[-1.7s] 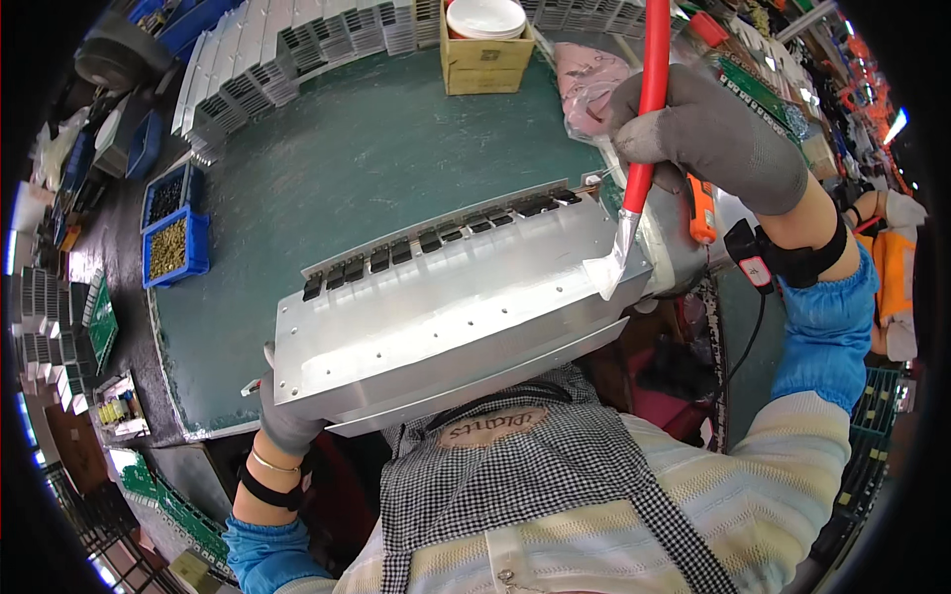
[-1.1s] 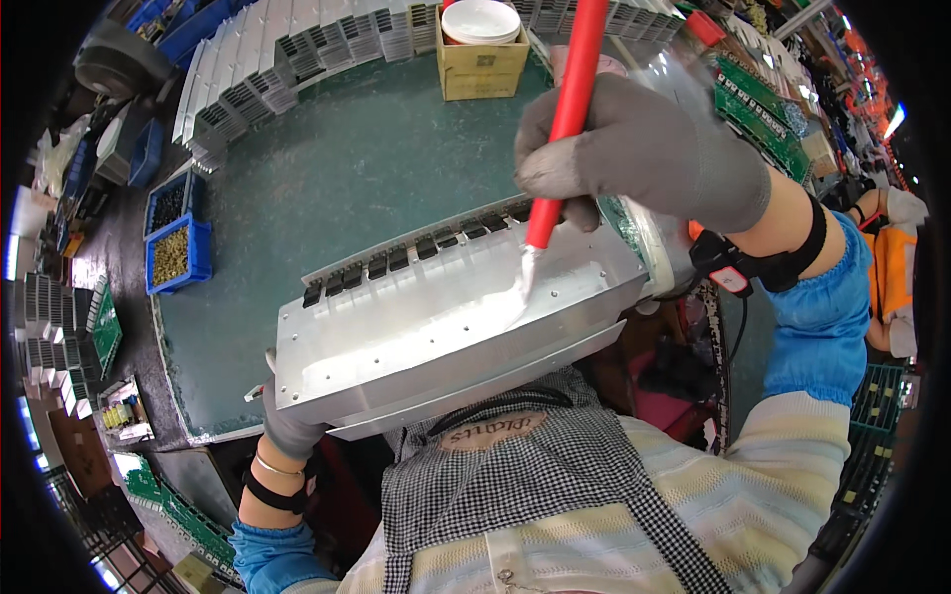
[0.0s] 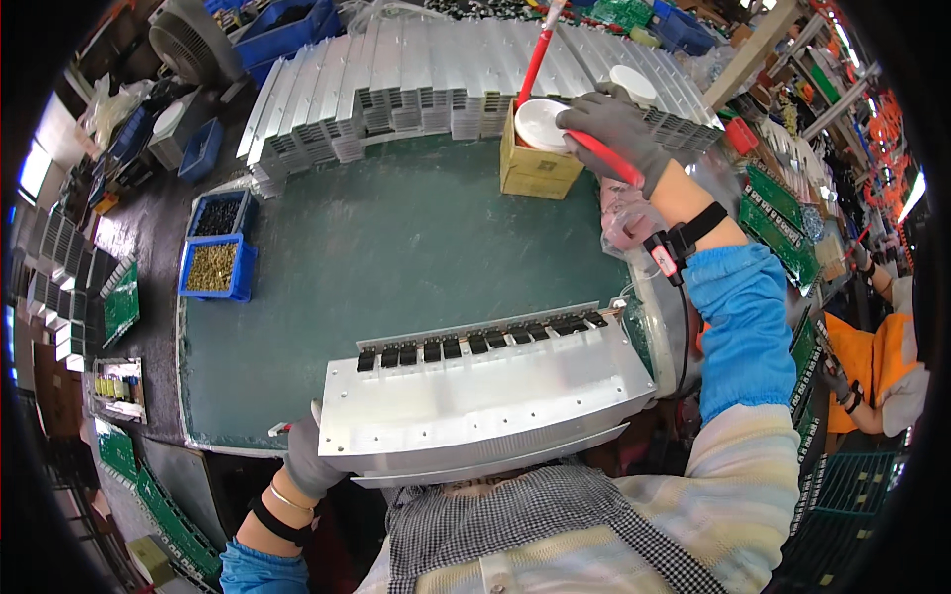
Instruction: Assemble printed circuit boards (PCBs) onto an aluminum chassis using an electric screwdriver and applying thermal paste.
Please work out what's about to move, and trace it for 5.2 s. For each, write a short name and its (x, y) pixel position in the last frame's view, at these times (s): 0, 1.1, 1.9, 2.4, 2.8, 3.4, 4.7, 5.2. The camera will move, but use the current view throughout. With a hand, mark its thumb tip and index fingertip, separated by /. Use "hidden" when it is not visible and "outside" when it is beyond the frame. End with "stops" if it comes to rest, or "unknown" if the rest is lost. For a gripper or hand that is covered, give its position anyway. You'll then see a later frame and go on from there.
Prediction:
aluminum heat sink and PCB assembly: (483, 398) (485, 401) (484, 399) (482, 398) (482, 396) (486, 396) (468, 341) (472, 340)
red-handled brush: (597, 150) (638, 285) (657, 280) (701, 272) (692, 271) (718, 256) (627, 63) (599, 70)
left hand: (366, 437)/(362, 410) (365, 434)/(362, 404) (313, 403)/(325, 377) (296, 395)/(335, 382) (298, 391)/(336, 377) (337, 409)/(348, 384) (369, 417)/(345, 345) (368, 417)/(343, 344)
right hand: (570, 137)/(566, 124) (597, 312)/(595, 310) (639, 305)/(618, 297) (677, 296)/(676, 285) (671, 292)/(665, 295) (682, 294)/(682, 295) (632, 67)/(624, 49) (602, 109)/(595, 87)

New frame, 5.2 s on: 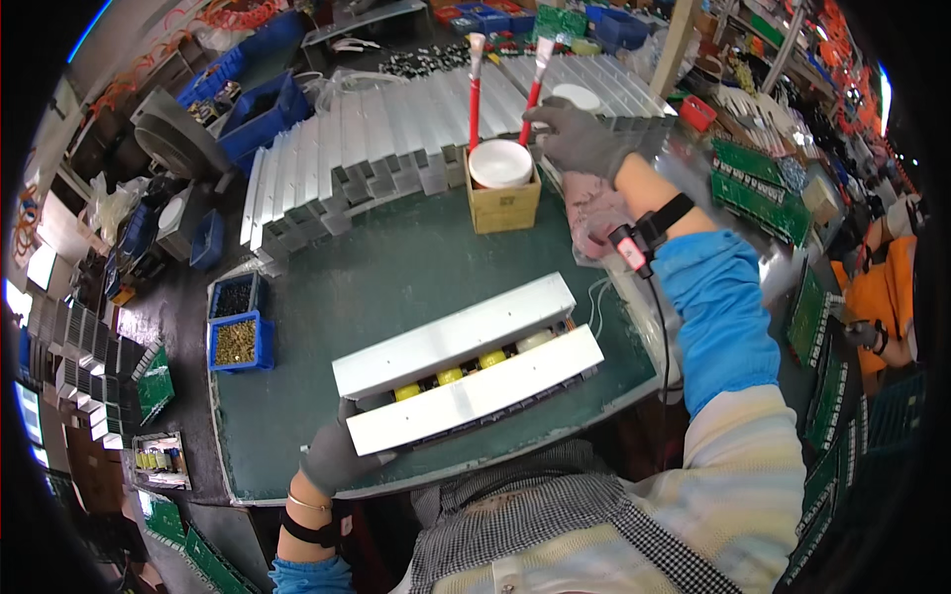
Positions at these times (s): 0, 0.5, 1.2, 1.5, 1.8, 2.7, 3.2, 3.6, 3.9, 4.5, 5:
left hand: (393, 454)/(361, 393) (370, 464)/(330, 406) (357, 473)/(317, 433) (353, 480)/(312, 440) (360, 471)/(323, 434) (364, 454)/(329, 417) (365, 447)/(330, 410) (284, 429)/(251, 389) (281, 416)/(252, 378) (276, 409)/(247, 372) (275, 422)/(245, 387)
right hand: (545, 134)/(533, 116) (599, 243)/(596, 232) (608, 240)/(603, 229) (614, 231)/(609, 220) (608, 238)/(602, 224) (611, 241)/(604, 229) (606, 249)/(602, 238) stops

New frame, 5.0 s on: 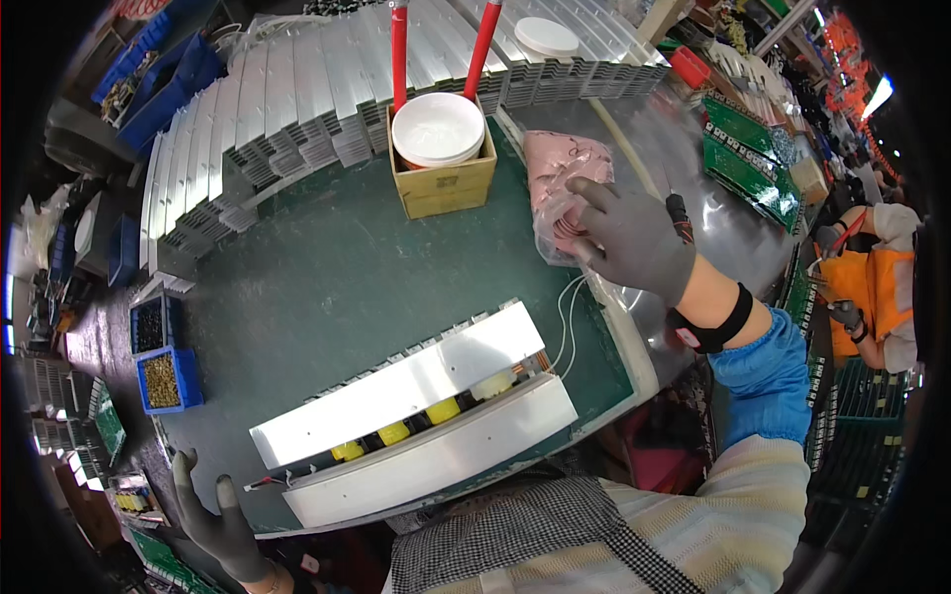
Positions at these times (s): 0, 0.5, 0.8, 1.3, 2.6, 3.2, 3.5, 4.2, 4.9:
pink insulating strip: hidden (567, 237) (585, 225) (635, 196) (402, 559) (478, 566) (464, 549) (456, 517) (458, 543)
pink insulating strip: hidden hidden hidden (625, 206) (397, 560) (474, 557) (426, 566) (371, 556) (362, 583)
left hand: (217, 484)/(177, 455) (224, 513)/(185, 485) (226, 519)/(188, 492) (254, 551)/(207, 522) (400, 570)/(402, 511) (496, 563)/(504, 523) (440, 565)/(450, 539) (382, 558)/(374, 538) (376, 569)/(368, 581)
right hand: (588, 243)/(584, 223) (590, 245)/(586, 234) (606, 217)/(607, 209) (677, 184)/(670, 171) outside/(486, 592) (488, 573)/(488, 552) (533, 529)/(534, 506) (555, 462)/(553, 447) (560, 496)/(571, 489)

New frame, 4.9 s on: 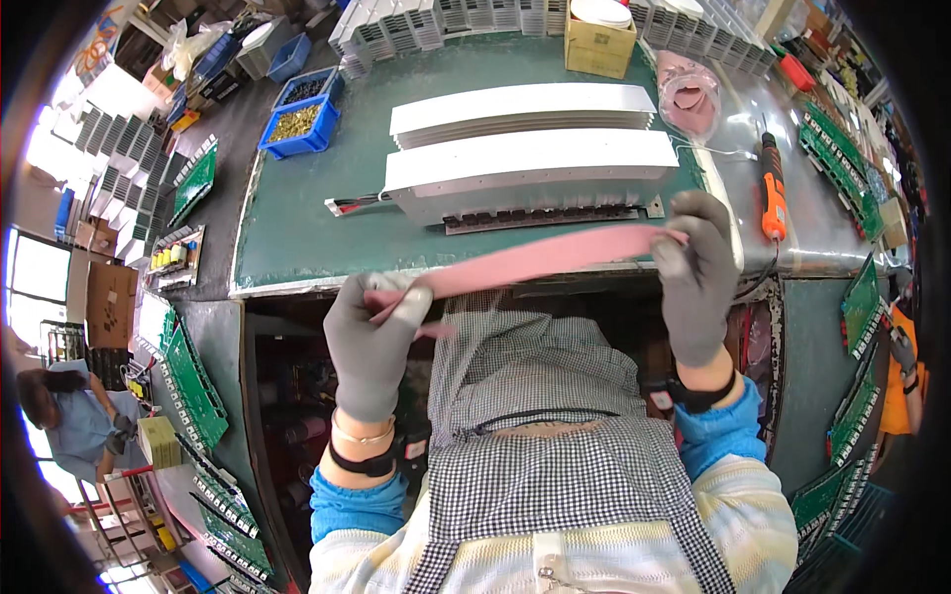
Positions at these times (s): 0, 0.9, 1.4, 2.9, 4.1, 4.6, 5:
pink insulating strip: (538, 258) (549, 175) (547, 175) (534, 177) (520, 175) (449, 188) (449, 188)
pink insulating strip: (389, 304) (411, 217) (390, 209) (379, 192) (383, 193) (393, 208) (409, 217)
left hand: (418, 291)/(399, 303) (448, 194)/(414, 213) (440, 189)/(395, 205) (427, 188)/(390, 211) (435, 186)/(393, 205) (430, 208)/(384, 219) (394, 258)/(394, 255)
right hand: (655, 242)/(667, 237) (636, 177)/(660, 182) (637, 174)/(678, 184) (648, 172)/(677, 175) (537, 175)/(609, 121) (466, 227)/(489, 182) (485, 133)/(486, 143)

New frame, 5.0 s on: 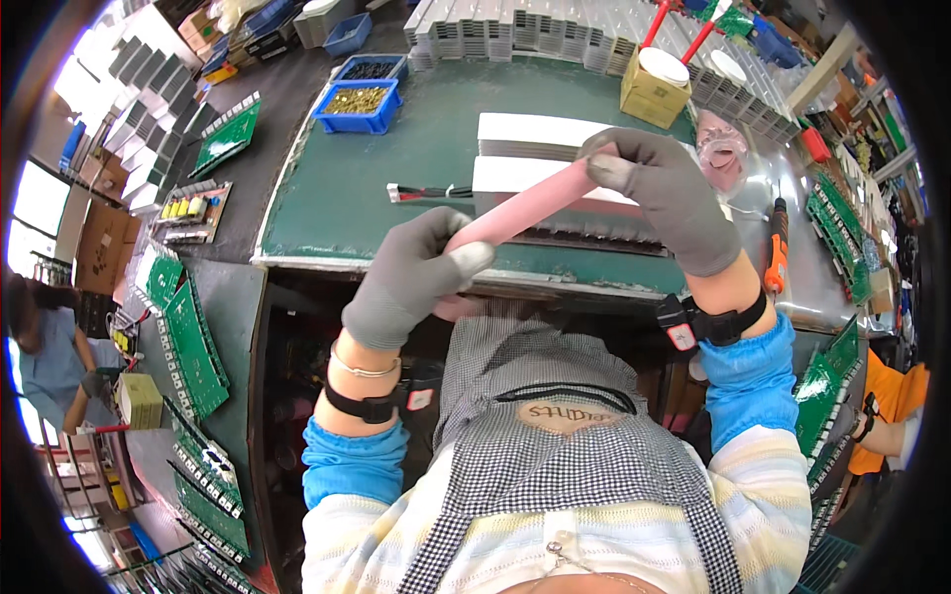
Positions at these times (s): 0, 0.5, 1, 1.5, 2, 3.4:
aluminum heat sink and PCB assembly: (572, 171) (572, 171) (572, 171) (572, 171) (572, 171) (593, 180)
pink insulating strip: (505, 220) (595, 99) (595, 139) (597, 141) (588, 135) hidden
left hand: (484, 254)/(476, 251) (479, 111)/(484, 110) (505, 120)/(517, 120) (504, 122)/(520, 127) (494, 127)/(518, 131) (512, 143)/(511, 132)
right hand: (593, 165)/(582, 172) (692, 111)/(683, 110) (673, 152)/(664, 153) (675, 158)/(664, 155) (694, 151)/(673, 148) (682, 185)/(667, 120)

